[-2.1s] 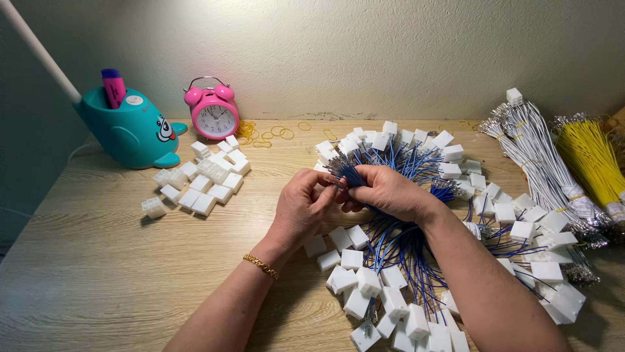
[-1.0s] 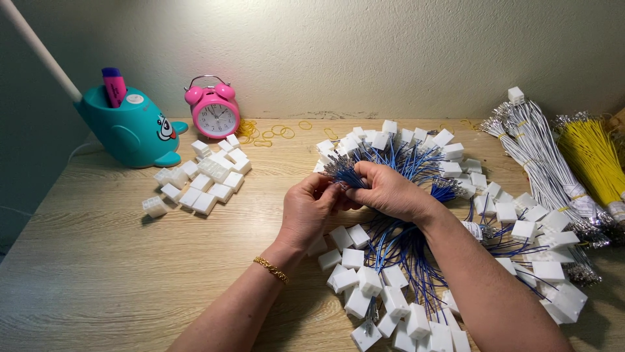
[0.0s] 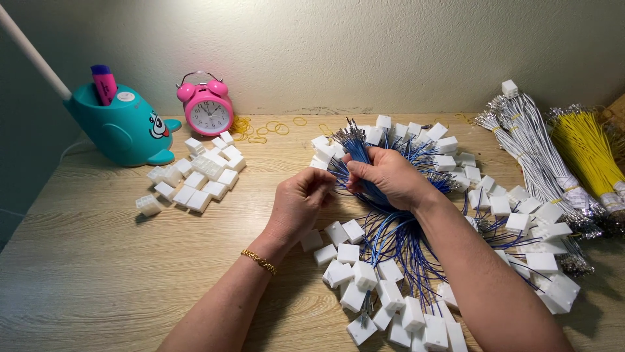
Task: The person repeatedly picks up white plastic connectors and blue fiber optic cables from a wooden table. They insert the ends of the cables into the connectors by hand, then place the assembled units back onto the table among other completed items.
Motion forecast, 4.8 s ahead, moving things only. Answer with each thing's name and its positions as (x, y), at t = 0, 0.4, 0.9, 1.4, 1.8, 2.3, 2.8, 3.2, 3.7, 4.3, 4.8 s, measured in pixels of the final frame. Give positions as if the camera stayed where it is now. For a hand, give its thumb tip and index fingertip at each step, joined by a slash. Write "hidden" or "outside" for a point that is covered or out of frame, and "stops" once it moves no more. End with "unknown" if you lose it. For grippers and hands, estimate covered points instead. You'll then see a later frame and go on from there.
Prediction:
light blue wire bundle: (359, 154) (355, 163) (347, 171) (349, 168) (348, 171) (348, 172) (346, 173) (348, 174) (346, 179) stops
white plastic connector: (311, 240) (311, 240) (311, 240) (311, 240) (311, 240) (335, 236) (309, 230) (313, 193) (313, 194) (314, 194) (320, 196)
left hand: (329, 184)/(335, 181) (328, 182)/(332, 178) (333, 186)/(332, 175) (327, 187)/(329, 172) (318, 224)/(320, 214) (333, 234)/(334, 226) (308, 244)/(310, 226) (315, 206)/(312, 183) (314, 208)/(311, 186) (315, 207)/(313, 187) (318, 206)/(317, 188)
right hand: (342, 165)/(346, 164) (342, 183)/(347, 183) (338, 191)/(347, 198) (339, 188)/(350, 194) (338, 189)/(348, 193) (340, 189)/(349, 195) (338, 193)/(348, 196) (338, 191)/(347, 194) (339, 196)/(345, 196) stops

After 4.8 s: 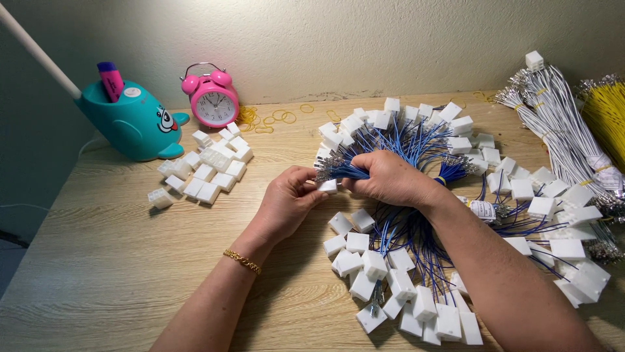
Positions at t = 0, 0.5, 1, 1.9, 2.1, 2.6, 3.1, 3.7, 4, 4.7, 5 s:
light blue wire bundle: (350, 170) (347, 170) (350, 165) (350, 165) (354, 162) (360, 153) (352, 157) (352, 150) (351, 150) (350, 151) (349, 155)
left hand: (325, 195)/(324, 177) (328, 197)/(327, 182) (328, 196)/(331, 178) (343, 172)/(342, 174) (345, 176)/(343, 171) (333, 188)/(328, 177) (340, 215)/(346, 208) (373, 231)/(369, 212) (365, 234)/(362, 219) (397, 257)/(398, 258) (390, 234)/(399, 238)
right hand: (348, 187)/(354, 185) (345, 187)/(351, 189) (345, 188)/(351, 190) (347, 191)/(346, 189) (342, 184)/(344, 184) (348, 170)/(353, 175) (343, 175)/(346, 185) (348, 165)/(349, 172) (347, 167)/(351, 175) (347, 169)/(349, 176) (347, 170)/(354, 173)

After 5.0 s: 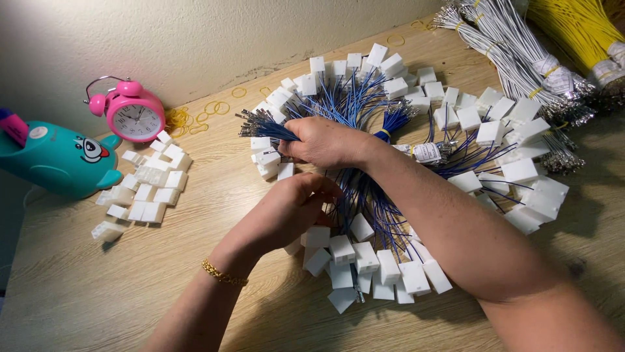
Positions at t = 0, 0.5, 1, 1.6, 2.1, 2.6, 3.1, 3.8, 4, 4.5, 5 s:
white plastic connector: (361, 227) (361, 227) (371, 213) (370, 206) (363, 193) (362, 190) (360, 195) (346, 198) (323, 196) (272, 193) (265, 194)
left hand: (331, 203)/(344, 204) (342, 219)/(337, 211) (349, 210)/(354, 206) (348, 209)/(352, 201) (349, 188)/(352, 186) (357, 205)/(357, 185) (357, 210)/(354, 182) (352, 216)/(339, 189) (334, 207)/(321, 187) (287, 197)/(283, 166) (278, 199)/(277, 179)
right hand: (277, 148)/(290, 149) (277, 145)/(290, 148) (279, 147)/(290, 151) (278, 149)/(289, 152) (280, 148)/(289, 151) (280, 147)/(289, 151) (281, 148)/(291, 153) (278, 149)/(290, 155) (275, 147)/(289, 153) (272, 148)/(281, 158) (279, 158)/(285, 165)

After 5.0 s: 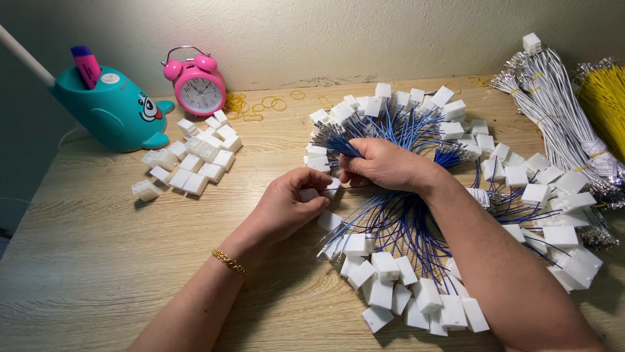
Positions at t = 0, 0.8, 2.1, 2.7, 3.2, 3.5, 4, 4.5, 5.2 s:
light blue wire bundle: (342, 146) (342, 155) (352, 142) (349, 143) (350, 142) (347, 145) (349, 141) (363, 123) (344, 212)
white plastic connector: (309, 196) (312, 192) (319, 156) (321, 155) (328, 160) (327, 159) (330, 157) (329, 153) (336, 161)
left hand: (325, 203)/(329, 184) (327, 200)/(321, 159) (314, 161)/(316, 142) (317, 159)/(317, 139) (326, 164)/(324, 143) (326, 163)/(325, 142) (330, 165)/(332, 143) (323, 162)/(324, 143) (322, 163)/(324, 149)
right hand: (337, 165)/(340, 174) (340, 176)/(341, 179) (341, 164)/(350, 167) (342, 164)/(351, 166) (341, 161)/(348, 168) (343, 169)/(350, 173) (345, 164)/(350, 168) (350, 140)/(351, 139) (353, 223)/(342, 211)

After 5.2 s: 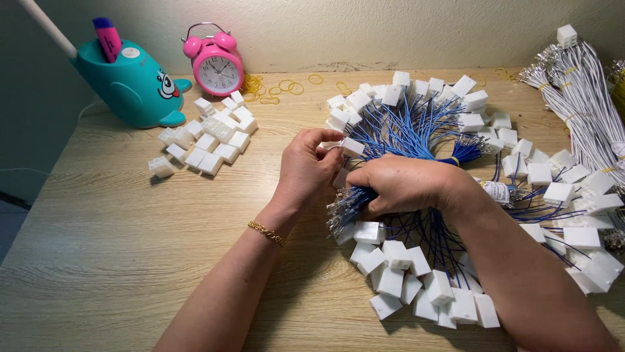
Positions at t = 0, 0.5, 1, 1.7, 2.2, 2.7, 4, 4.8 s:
light blue wire bundle: (356, 200) (378, 134) (382, 130) (388, 95) (347, 126) (346, 116) (374, 200) (369, 211)
dark blue wire bundle with white connectors: (430, 226) (430, 226) (430, 226) (430, 226) (454, 245) (440, 235) (314, 225) (314, 225)
left hand: (337, 150)/(340, 135) (332, 161)/(329, 158) (373, 215)/(379, 209) (364, 215)/(359, 202) (439, 228)/(393, 218) (411, 232)/(399, 216) (303, 215)/(300, 176) (311, 171)/(324, 165)
right hand: (365, 212)/(354, 199) (357, 154)/(370, 157) (356, 149)/(373, 153) (367, 106)/(378, 109) (339, 137)/(340, 128) (341, 130)/(342, 123) (325, 132)/(336, 149) (304, 157)/(310, 173)

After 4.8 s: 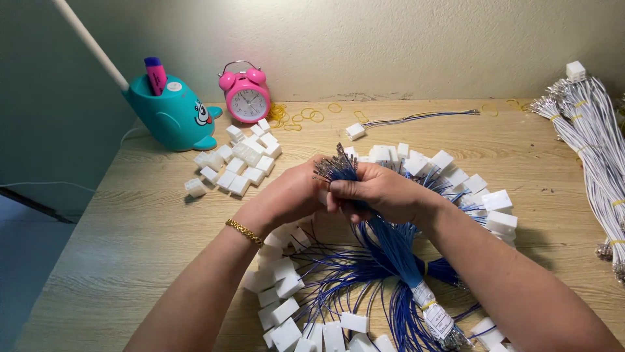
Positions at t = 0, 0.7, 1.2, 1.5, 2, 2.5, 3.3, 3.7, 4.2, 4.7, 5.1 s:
light blue wire bundle: (389, 235) (391, 235) (390, 232) (388, 232) (405, 215) (405, 212) (408, 216) stops
white plastic connector: (311, 208) (303, 206) (307, 196) (318, 187) (341, 167) (339, 169) (343, 165) (342, 166) (345, 165) stops
left hand: (333, 194)/(345, 189) (319, 218)/(309, 192) (315, 206)/(315, 186) (326, 172)/(327, 173) (346, 150)/(348, 155) (343, 146)/(346, 158) (335, 162)/(347, 156) (336, 163)/(348, 156) (340, 162)/(350, 156) stops
right hand: (330, 184)/(335, 198) (329, 180)/(328, 182) (337, 168)/(337, 173) (331, 173)/(337, 176) (357, 150)/(362, 152) (358, 144)/(370, 156) (361, 167)/(367, 174) (362, 171)/(362, 180) (361, 169)/(363, 175) (355, 167)/(362, 176) (349, 163)/(358, 173)

